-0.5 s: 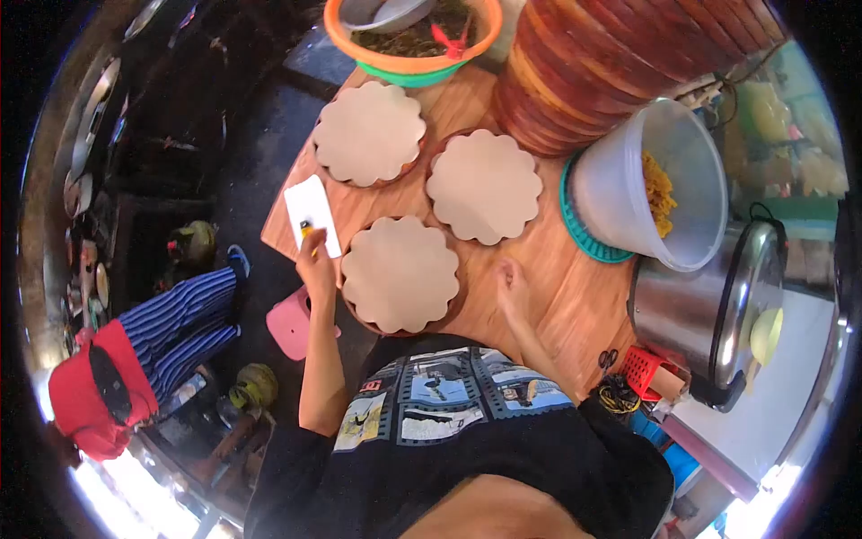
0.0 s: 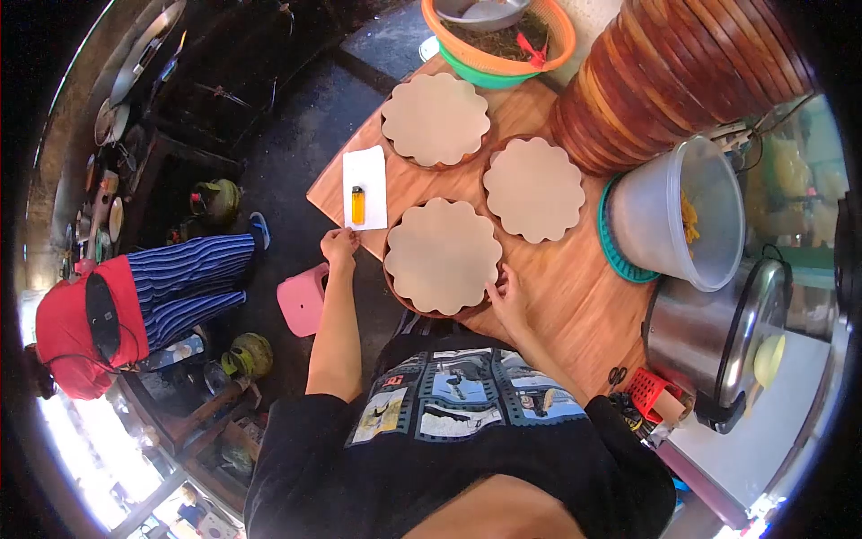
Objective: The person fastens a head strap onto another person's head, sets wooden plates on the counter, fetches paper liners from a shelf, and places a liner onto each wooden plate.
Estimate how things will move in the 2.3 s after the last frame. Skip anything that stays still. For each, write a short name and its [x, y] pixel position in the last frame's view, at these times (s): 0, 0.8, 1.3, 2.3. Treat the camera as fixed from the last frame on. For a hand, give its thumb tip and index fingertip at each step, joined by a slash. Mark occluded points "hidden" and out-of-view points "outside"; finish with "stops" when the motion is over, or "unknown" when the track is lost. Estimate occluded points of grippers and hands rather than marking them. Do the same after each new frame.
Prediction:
scalloped brown paper liner: [443, 256] [427, 240] stops
left hand: [349, 225]/[347, 229] [321, 201]/[317, 204] [368, 264]/[369, 268] [393, 271]/[394, 268]
right hand: [487, 283]/[502, 266] [474, 265]/[488, 246] [474, 260]/[482, 250] [474, 261]/[476, 259]

